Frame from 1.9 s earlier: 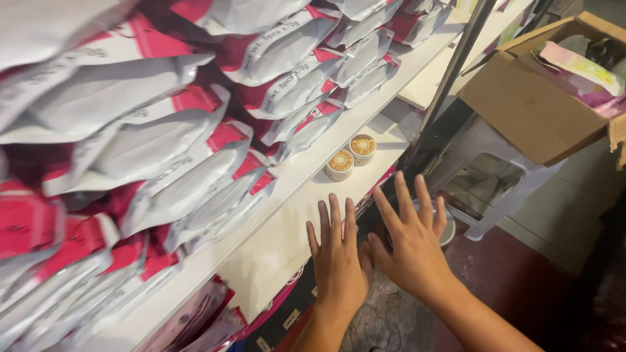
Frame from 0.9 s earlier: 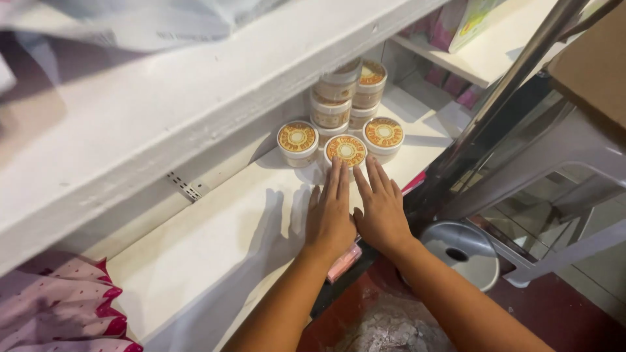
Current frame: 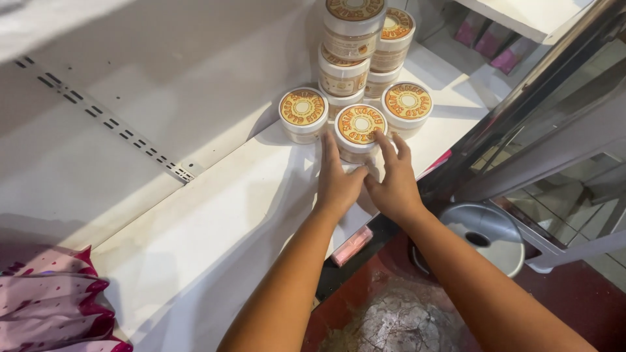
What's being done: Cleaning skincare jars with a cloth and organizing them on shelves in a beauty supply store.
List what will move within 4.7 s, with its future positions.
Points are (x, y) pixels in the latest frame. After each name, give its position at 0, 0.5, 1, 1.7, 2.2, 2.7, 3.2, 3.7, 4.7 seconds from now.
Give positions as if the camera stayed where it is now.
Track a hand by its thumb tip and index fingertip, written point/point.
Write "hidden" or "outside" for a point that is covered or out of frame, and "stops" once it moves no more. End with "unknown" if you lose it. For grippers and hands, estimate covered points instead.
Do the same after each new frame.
skincare jar with orange-labelled white lid: (359, 132) (373, 155) (410, 178) hidden hidden hidden hidden hidden hidden
left hand: (365, 167)/(323, 130) (382, 196)/(339, 155) (414, 234)/(367, 178) outside/(197, 228) unknown
right hand: (368, 180)/(378, 131) (380, 209)/(384, 152) (402, 221)/(425, 172) outside/(365, 302) unknown

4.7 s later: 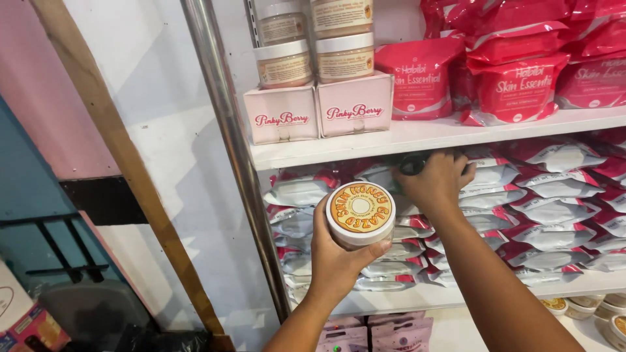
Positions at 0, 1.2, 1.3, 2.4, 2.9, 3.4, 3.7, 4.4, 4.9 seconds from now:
skincare jar with orange-labelled white lid: (361, 215) hidden hidden (419, 210) (419, 190) (442, 188) (443, 203) (406, 205) (397, 196)
green cloth with black trim: (409, 169) (444, 222) (442, 212) (487, 197) (490, 224) (476, 218) (479, 207) (469, 180) (446, 210)
left hand: (388, 244)/(344, 195) (439, 243)/(413, 198) (468, 267)/(430, 202) (441, 213)/(409, 191) (439, 203)/(398, 181) (444, 209)/(420, 158) (448, 230)/(423, 170) (416, 197)/(406, 201) (374, 183)/(423, 181)
right hand: (393, 174)/(437, 144) (410, 255)/(430, 187) (420, 244)/(434, 177) (460, 209)/(480, 179) (472, 219)/(463, 201) (471, 181)/(446, 176) (467, 184)/(447, 179) (444, 210)/(472, 168) (428, 240)/(442, 214)

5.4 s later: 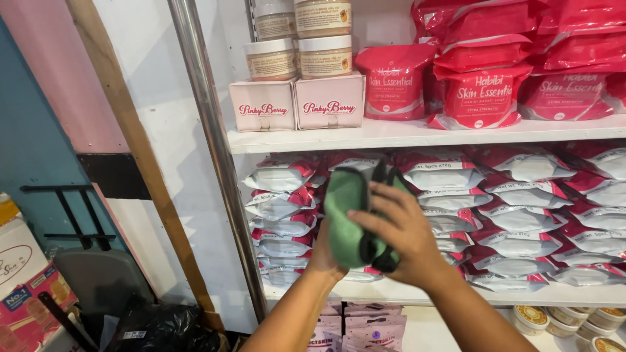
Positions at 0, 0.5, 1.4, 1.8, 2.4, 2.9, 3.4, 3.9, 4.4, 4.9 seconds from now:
skincare jar with orange-labelled white lid: (348, 197) (339, 198) (345, 192) (344, 194) (345, 194) (352, 189) (375, 195) (389, 205) (350, 162) (283, 45)
green cloth with black trim: (356, 215) (387, 174) (378, 167) (394, 174) (400, 172) (404, 169) stops
left hand: (345, 204)/(360, 189) (344, 202)/(319, 177) (346, 196)/(328, 172) (343, 195)/(326, 178) (346, 198)/(326, 178) (365, 197)/(326, 175) (392, 202)/(342, 181) (376, 220)/(352, 191) (329, 174)/(310, 144) (270, 63)/(254, 47)
right hand: (358, 248)/(351, 214) (394, 191)/(399, 162) (365, 182)/(394, 144) (401, 180)/(426, 169) (379, 167)/(383, 156) (374, 206)/(378, 176) (374, 227)/(399, 172) (388, 240)/(408, 180) (349, 203)/(388, 124) (291, 90)/(306, 17)

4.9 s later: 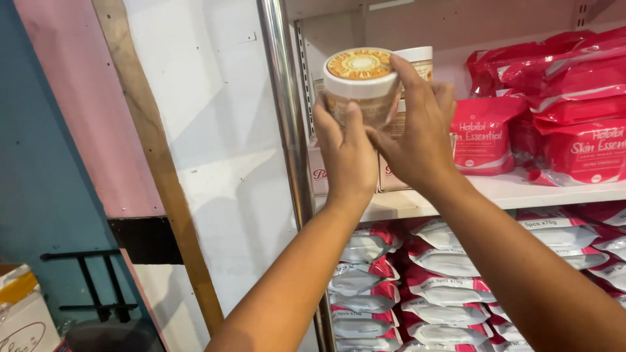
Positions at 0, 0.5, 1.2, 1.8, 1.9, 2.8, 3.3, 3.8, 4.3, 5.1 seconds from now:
skincare jar with orange-labelled white lid: (362, 88) (332, 81) (328, 86) (329, 86) (330, 86) (327, 86) (330, 83) (330, 84) (325, 80) (325, 80)
left hand: (351, 106)/(325, 91) (325, 77)/(295, 84) (324, 91)/(296, 83) (328, 96)/(299, 83) (328, 95)/(297, 87) (329, 99)/(294, 103) (322, 100)/(300, 99) (325, 102)/(300, 100) (333, 100)/(299, 99) (386, 134)/(367, 91)
right hand: (363, 134)/(396, 60) (347, 106)/(351, 42) (343, 147)/(344, 105) (339, 151)/(346, 111) (341, 152)/(348, 113) (352, 139)/(357, 108) (351, 142)/(350, 100) (346, 143)/(350, 101) (342, 147)/(349, 100) (413, 160)/(420, 116)

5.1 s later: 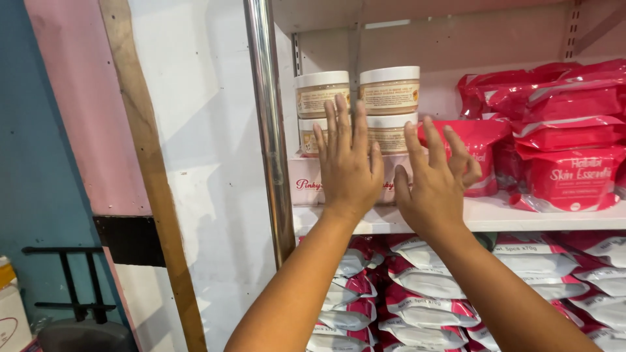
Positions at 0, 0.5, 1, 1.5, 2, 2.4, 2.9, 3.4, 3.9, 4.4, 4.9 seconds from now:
left hand: (375, 146)/(358, 102) (404, 172)/(389, 123) (400, 175)/(384, 127) (402, 187)/(386, 143) (485, 268)/(480, 213) outside outside outside outside outside outside
right hand: (401, 172)/(409, 129) (408, 181)/(422, 137) (405, 186)/(421, 145) (413, 214)/(421, 174) (494, 278)/(527, 222) outside outside outside outside outside outside

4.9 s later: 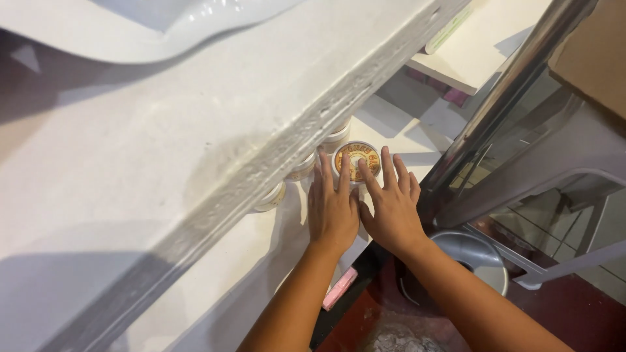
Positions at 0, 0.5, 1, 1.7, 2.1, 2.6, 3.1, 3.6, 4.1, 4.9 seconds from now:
skincare jar with orange-labelled white lid: (356, 164) (342, 164) (351, 183) hidden hidden hidden hidden hidden hidden hidden
left hand: (355, 193)/(343, 155) (360, 195)/(320, 152) (373, 208)/(337, 159) outside/(346, 265) outside unknown
right hand: (360, 206)/(360, 163) (351, 196)/(365, 147) (361, 200)/(385, 155) (399, 336)/(456, 277) outside unknown

